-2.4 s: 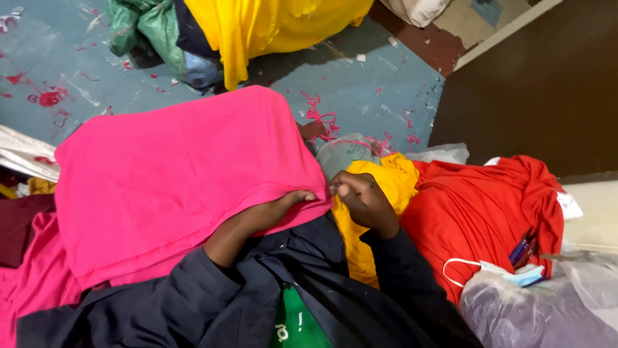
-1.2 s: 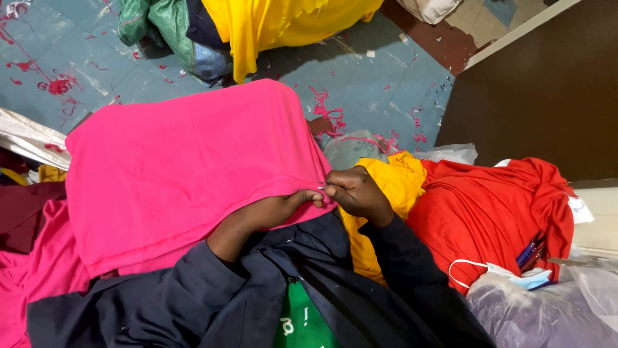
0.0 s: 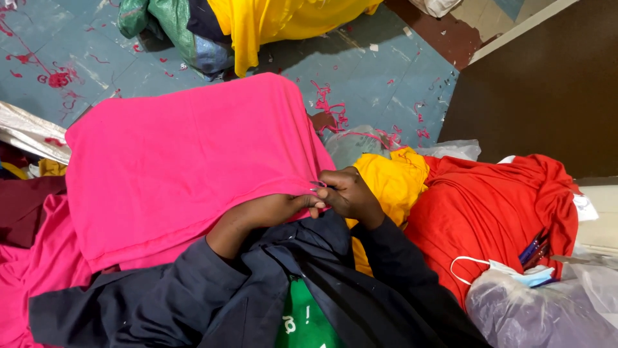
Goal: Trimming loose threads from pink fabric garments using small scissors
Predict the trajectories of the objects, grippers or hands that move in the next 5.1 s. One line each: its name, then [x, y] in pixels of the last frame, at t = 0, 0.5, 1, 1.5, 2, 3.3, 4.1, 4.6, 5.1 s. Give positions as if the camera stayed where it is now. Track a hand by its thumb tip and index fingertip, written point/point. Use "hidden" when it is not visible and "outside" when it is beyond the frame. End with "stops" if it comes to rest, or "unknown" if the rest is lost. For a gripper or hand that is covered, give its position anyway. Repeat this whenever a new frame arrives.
small dark blue thread scissors: [321, 187] [314, 187] [341, 196] [351, 193] [323, 187] [305, 181] [303, 185] [292, 187] [283, 189]
left hand: [322, 198]/[320, 215] [322, 205]/[320, 219] [321, 188]/[316, 206] [298, 187]/[299, 201] [291, 187]/[288, 208] [293, 195]/[289, 213] [276, 186]/[279, 197] [275, 194]/[281, 204] [279, 198]/[281, 210]
right hand: [318, 188]/[331, 197] [315, 185]/[326, 197] [320, 199]/[324, 195] [342, 195]/[332, 189] [312, 188]/[313, 187] [297, 193]/[306, 192] [293, 188]/[291, 186] [285, 192]/[294, 195] [275, 195]/[294, 197]

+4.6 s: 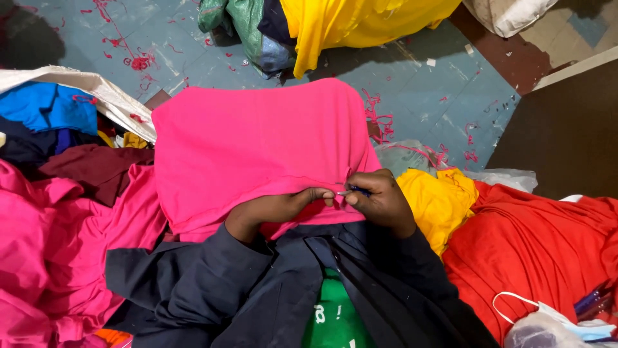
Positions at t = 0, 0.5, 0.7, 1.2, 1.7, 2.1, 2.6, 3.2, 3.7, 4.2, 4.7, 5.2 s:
small dark blue thread scissors: [351, 190] [342, 191] [339, 189] [332, 189] [344, 188] [375, 195] [338, 186] [329, 182] [322, 181] [315, 182] [306, 181] [309, 181]
left hand: [332, 194]/[336, 204] [337, 199]/[337, 210] [336, 199]/[336, 211] [335, 200]/[333, 219] [335, 197]/[332, 215] [309, 171]/[312, 185] [296, 183]/[303, 191] [295, 187]/[303, 190] [300, 189]/[307, 198] [303, 190]/[301, 207] [308, 194]/[302, 209] [310, 193]/[301, 206]
right hand: [346, 194]/[350, 198] [336, 195]/[351, 200] [334, 192]/[349, 199] [329, 195]/[342, 202] [332, 201]/[339, 195] [357, 195]/[364, 200] [326, 192]/[324, 191] [319, 188]/[321, 188] [317, 184]/[328, 190] [305, 187]/[321, 193] [302, 186]/[315, 195] [302, 186]/[310, 193]

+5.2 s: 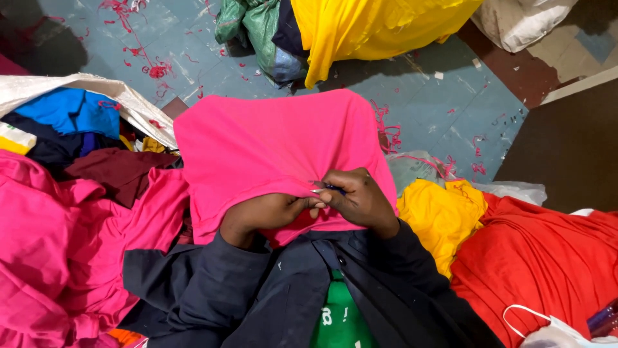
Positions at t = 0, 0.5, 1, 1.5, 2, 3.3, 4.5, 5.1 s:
small dark blue thread scissors: [325, 188] [341, 183] [381, 185] [376, 196] [346, 179] [304, 179] [337, 180] [346, 174]
left hand: [325, 199]/[316, 212] [321, 192]/[320, 206] [314, 163]/[317, 182] [300, 157]/[307, 187] [284, 178]/[288, 191] [293, 185]/[292, 202] [303, 166]/[301, 181] [264, 171]/[266, 188]
right hand: [319, 192]/[326, 199] [335, 193]/[337, 194] [360, 181]/[365, 185] [359, 193]/[361, 192] [336, 185]/[336, 184] [301, 179]/[312, 191] [310, 183]/[321, 179] [324, 178]/[333, 179]

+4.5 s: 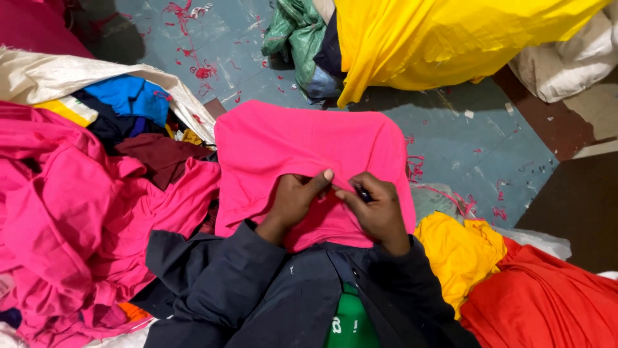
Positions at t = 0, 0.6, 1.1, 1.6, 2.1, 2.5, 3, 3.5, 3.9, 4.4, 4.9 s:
small dark blue thread scissors: [363, 193] [372, 190] [358, 177] [329, 189] [338, 198] [329, 186] [319, 188] [316, 187] [310, 189] [304, 189] [301, 191]
left hand: [332, 175]/[328, 190] [296, 174]/[293, 190] [296, 183]/[300, 191] [292, 183]/[292, 190] [299, 185]/[298, 198] [295, 190]/[293, 201] [298, 193]/[298, 202] [303, 194]/[304, 204] [301, 198]/[300, 208] [307, 202]/[301, 211] [307, 206]/[300, 221]
right hand: [337, 192]/[348, 190] [350, 190]/[359, 192] [358, 172]/[349, 178] [307, 200]/[317, 185] [319, 199]/[321, 196] [321, 188]/[321, 193] [315, 189]/[320, 200] [315, 189]/[321, 201] [309, 190]/[319, 201] [303, 191]/[312, 202] [299, 191]/[309, 203]

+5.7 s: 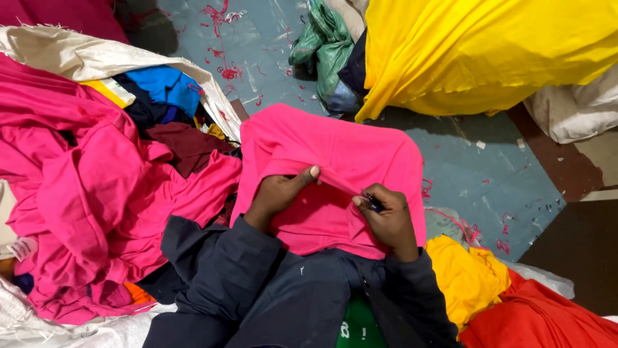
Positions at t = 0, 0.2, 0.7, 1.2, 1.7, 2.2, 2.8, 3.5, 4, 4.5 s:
small dark blue thread scissors: [373, 203] [367, 196] [347, 190] [336, 187] [333, 186] [332, 188] [327, 186] [341, 192] [364, 181] [347, 184]
left hand: [314, 174]/[318, 182] [314, 182]/[319, 189] [309, 187]/[312, 198] [319, 188]/[317, 200] [320, 190]/[316, 201] [320, 191]/[312, 204] [326, 197]/[318, 207] [320, 189]/[318, 200] [322, 175]/[329, 179] [321, 182]/[317, 191]
right hand: [354, 199]/[361, 204] [350, 199]/[358, 200] [335, 191]/[341, 195] [327, 189]/[333, 197] [327, 187]/[335, 199] [324, 191]/[332, 198] [321, 187]/[330, 200] [326, 198]/[336, 195] [349, 185]/[353, 187] [333, 187]/[336, 188]

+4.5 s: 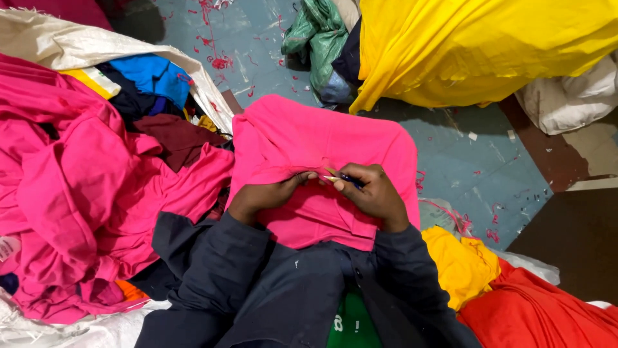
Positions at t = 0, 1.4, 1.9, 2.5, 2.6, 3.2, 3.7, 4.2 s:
pink garment: [324, 164] [324, 163] [322, 160] [321, 167] [323, 170] [321, 171] [338, 167] [334, 174]
small dark blue thread scissors: [344, 178] [322, 183] [328, 177] [394, 163] [489, 167] hidden hidden hidden
thin pink fabric strip: hidden hidden [318, 180] [358, 183] [437, 164] hidden hidden hidden
left hand: [317, 176]/[313, 185] [329, 199]/[315, 212] [322, 201]/[312, 208] [315, 194]/[319, 197] [310, 192]/[320, 197] [289, 193]/[302, 188] [319, 186]/[315, 166] [304, 182]/[308, 178]
right hand: [330, 181]/[332, 182] [313, 187]/[321, 193] [328, 178]/[322, 185] [378, 163]/[383, 163] [459, 159]/[461, 164] [480, 230]/[467, 233] [387, 273]/[377, 267] [365, 274]/[350, 257]

